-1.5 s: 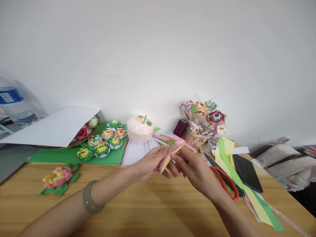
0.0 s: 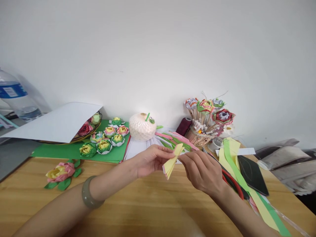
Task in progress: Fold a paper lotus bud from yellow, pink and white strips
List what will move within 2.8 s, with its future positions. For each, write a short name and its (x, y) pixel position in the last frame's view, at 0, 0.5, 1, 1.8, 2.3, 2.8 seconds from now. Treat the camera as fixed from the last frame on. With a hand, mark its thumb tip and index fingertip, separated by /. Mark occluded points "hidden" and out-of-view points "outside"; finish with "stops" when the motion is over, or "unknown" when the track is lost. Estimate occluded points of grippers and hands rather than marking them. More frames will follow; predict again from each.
bundle of folded yellow, pink and white paper strips: (174, 160) (176, 157) (179, 152) (173, 157) (172, 152) (173, 151)
left hand: (177, 155)/(178, 155) (179, 157)/(176, 153) (168, 152)/(170, 148) (165, 152)/(175, 155) (170, 149)/(172, 151) (174, 156)/(173, 155)
right hand: (185, 160)/(178, 159) (187, 159)/(179, 160) (185, 153)/(183, 159) (177, 149)/(177, 156) (176, 149)/(175, 155) (174, 156)/(173, 160)

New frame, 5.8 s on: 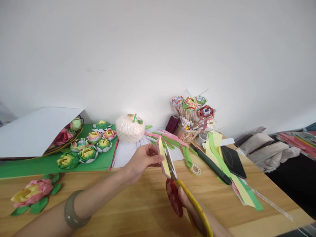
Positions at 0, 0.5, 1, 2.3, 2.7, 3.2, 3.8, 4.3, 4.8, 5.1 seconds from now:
bundle of folded yellow, pink and white paper strips: (163, 158) (163, 158) (164, 159) (156, 144) (156, 144) (157, 146) (154, 144) (152, 144) (151, 144) (153, 151)
scissors with red and yellow handles: (178, 188) (179, 187) (180, 188) (204, 170) stops
left hand: (167, 157)/(159, 155) (166, 157)/(159, 156) (167, 159)/(160, 157) (159, 146)/(162, 139) (160, 148)/(160, 146) (161, 149)/(163, 147) (158, 146)/(157, 138) (155, 144)/(156, 141) (157, 142)/(155, 140) (157, 159)/(159, 152)
right hand: (176, 186)/(170, 200) (176, 183)/(169, 196) (177, 182)/(175, 206) (152, 153)/(157, 149) (155, 155)/(160, 151) (156, 154)/(155, 144) (156, 154)/(156, 142) (158, 154)/(157, 148) (160, 154)/(158, 156) (158, 158)/(156, 140)

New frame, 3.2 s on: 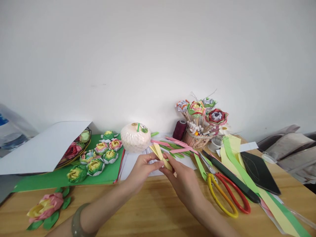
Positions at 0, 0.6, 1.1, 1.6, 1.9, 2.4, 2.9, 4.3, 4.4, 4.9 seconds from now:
bundle of folded yellow, pink and white paper strips: (162, 157) (159, 155) (156, 156) (156, 156) (159, 163) (160, 165) (160, 165) (164, 163) stops
left hand: (166, 161)/(169, 159) (163, 158)/(162, 148) (160, 156)/(161, 152) (161, 154)/(160, 151) (163, 173)/(165, 164) (164, 174)/(169, 161) (163, 173)/(168, 162) (168, 184)/(163, 144) (166, 180)/(163, 143) (159, 166)/(163, 157)
right hand: (161, 166)/(160, 155) (161, 167)/(161, 153) (164, 167)/(162, 160) (166, 168)/(163, 170) (165, 171)/(161, 151) (167, 169)/(164, 159) (164, 166)/(163, 162) (169, 165)/(167, 165) (170, 164)/(168, 163) (167, 166)/(164, 162)

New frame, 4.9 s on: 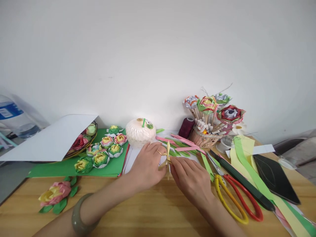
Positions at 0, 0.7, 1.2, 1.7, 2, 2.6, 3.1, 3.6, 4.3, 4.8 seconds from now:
bundle of folded yellow, pink and white paper strips: (168, 159) (167, 161) (167, 160) (165, 164) (166, 164) (167, 159) (163, 161) (162, 157) (162, 153) (163, 152)
left hand: (164, 163)/(168, 155) (163, 159)/(167, 157) (164, 159)/(165, 159) (164, 165)/(164, 164) (163, 163)/(166, 162) (166, 164)/(167, 156) (162, 148)/(163, 148) (164, 151)/(160, 153) (167, 158)/(167, 153) (166, 152)/(168, 154)
right hand: (173, 165)/(170, 160) (172, 163)/(170, 162) (171, 163)/(171, 163) (169, 166)/(167, 167) (171, 166)/(167, 167) (173, 163)/(168, 155) (170, 162)/(164, 160) (181, 150)/(181, 147) (170, 164)/(169, 161) (170, 166)/(166, 163)

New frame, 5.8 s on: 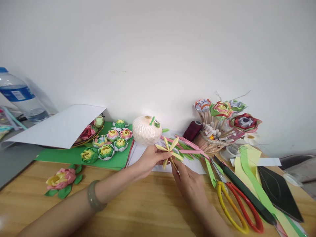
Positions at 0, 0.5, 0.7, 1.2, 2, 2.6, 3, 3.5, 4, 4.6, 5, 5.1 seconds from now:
bundle of folded yellow, pink and white paper strips: (169, 151) (171, 159) (173, 158) (173, 161) (172, 159) (174, 163) (176, 163) (176, 159) (179, 159) (178, 161) stops
left hand: (175, 154)/(174, 154) (176, 165)/(180, 161) (175, 159)/(179, 160) (178, 160)/(179, 163) (177, 156)/(178, 156) (174, 159)/(176, 156) (174, 159)/(175, 162) (170, 158)/(179, 156) (173, 159)/(179, 161) (177, 164)/(178, 164) stops
right hand: (174, 166)/(171, 161) (178, 165)/(173, 158) (177, 164)/(174, 158) (179, 171)/(172, 166) (184, 160)/(182, 151) (179, 162)/(177, 155) (181, 162)/(179, 159) (182, 161)/(179, 157) (185, 163)/(181, 160) (184, 164)/(180, 161) (180, 165)/(178, 163) (180, 165)/(178, 163)

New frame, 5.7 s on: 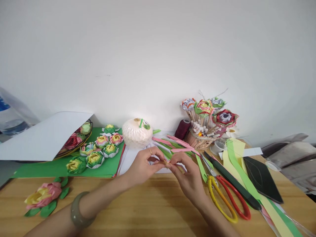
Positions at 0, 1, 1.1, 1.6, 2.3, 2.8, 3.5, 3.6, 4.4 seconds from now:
bundle of folded yellow, pink and white paper strips: (167, 164) (159, 172) (159, 172) (159, 174) (159, 175) (158, 174) (158, 172) (160, 171) (163, 158)
left hand: (166, 164)/(165, 163) (161, 167)/(160, 163) (161, 166)/(160, 163) (161, 168)/(160, 163) (164, 166)/(160, 164) (161, 164)/(160, 163) (158, 163)/(162, 166) (158, 162)/(161, 165) (160, 156)/(161, 157)
right hand: (168, 163)/(171, 167) (162, 164)/(163, 163) (161, 165)/(163, 163) (161, 167)/(164, 165) (163, 165)/(167, 167) (164, 164)/(165, 167) (166, 165)/(166, 169) (167, 164)/(165, 167) (165, 161)/(163, 157)

